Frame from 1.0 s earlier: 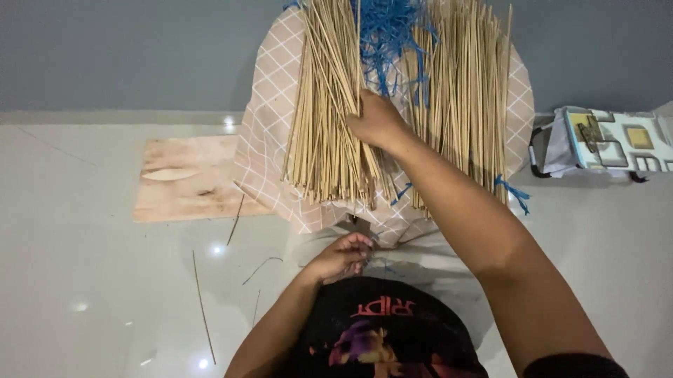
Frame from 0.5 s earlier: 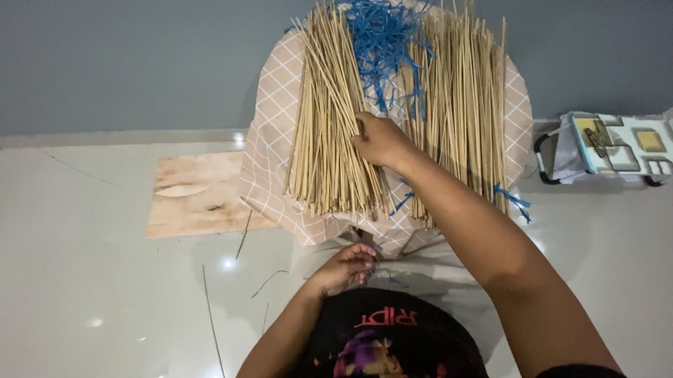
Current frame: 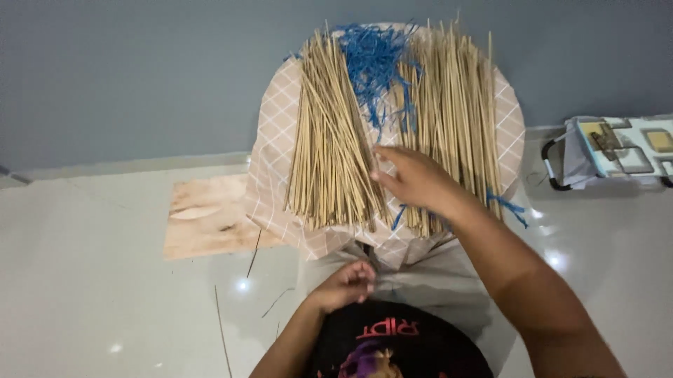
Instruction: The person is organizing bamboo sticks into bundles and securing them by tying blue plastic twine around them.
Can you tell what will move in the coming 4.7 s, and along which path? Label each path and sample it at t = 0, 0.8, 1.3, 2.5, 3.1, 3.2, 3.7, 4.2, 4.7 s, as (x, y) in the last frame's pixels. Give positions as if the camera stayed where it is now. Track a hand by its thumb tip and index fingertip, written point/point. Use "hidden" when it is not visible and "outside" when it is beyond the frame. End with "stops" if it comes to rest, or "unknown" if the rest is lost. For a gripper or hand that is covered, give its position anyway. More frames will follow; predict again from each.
tied bundle of bamboo sticks: (476, 131) (476, 131) (476, 131) (449, 107) (439, 131) (436, 130) (430, 133) (405, 130) (421, 129)
knotted blue twine tie: hidden (474, 186) (474, 186) (447, 205) (421, 224) (422, 227) (414, 238) (410, 227) (414, 232)
small dark blade: hidden hidden (379, 250) (429, 220) hidden hidden hidden hidden hidden
right hand: (377, 174)/(373, 147) (518, 249)/(506, 229) (489, 204)/(476, 204) (451, 230)/(449, 217) (423, 247)/(408, 225) (423, 248)/(408, 225) (405, 263)/(396, 237) (411, 247)/(400, 232) (414, 251)/(398, 237)

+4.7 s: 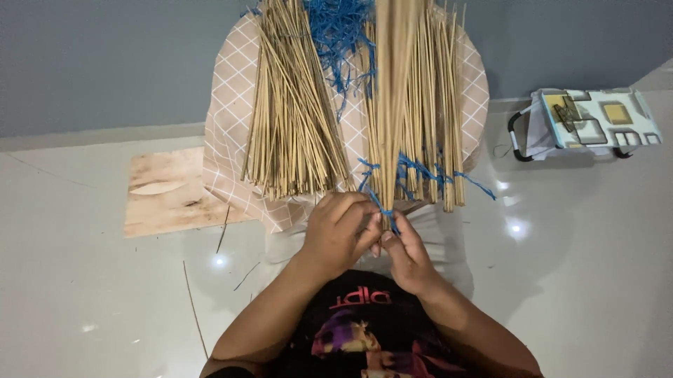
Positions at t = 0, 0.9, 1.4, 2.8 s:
tied bundle of bamboo sticks: (394, 105) (379, 86) (244, 115) (320, 105)
knotted blue twine tie: (386, 212) (387, 224) (344, 255) (261, 213)
left hand: (379, 216)/(379, 210) (371, 215)/(377, 207) (369, 215)/(376, 212) (257, 217)/(262, 216)
right hand: (386, 231)/(371, 218) (390, 243)/(374, 244) (362, 280)/(354, 289) (322, 163)/(332, 151)

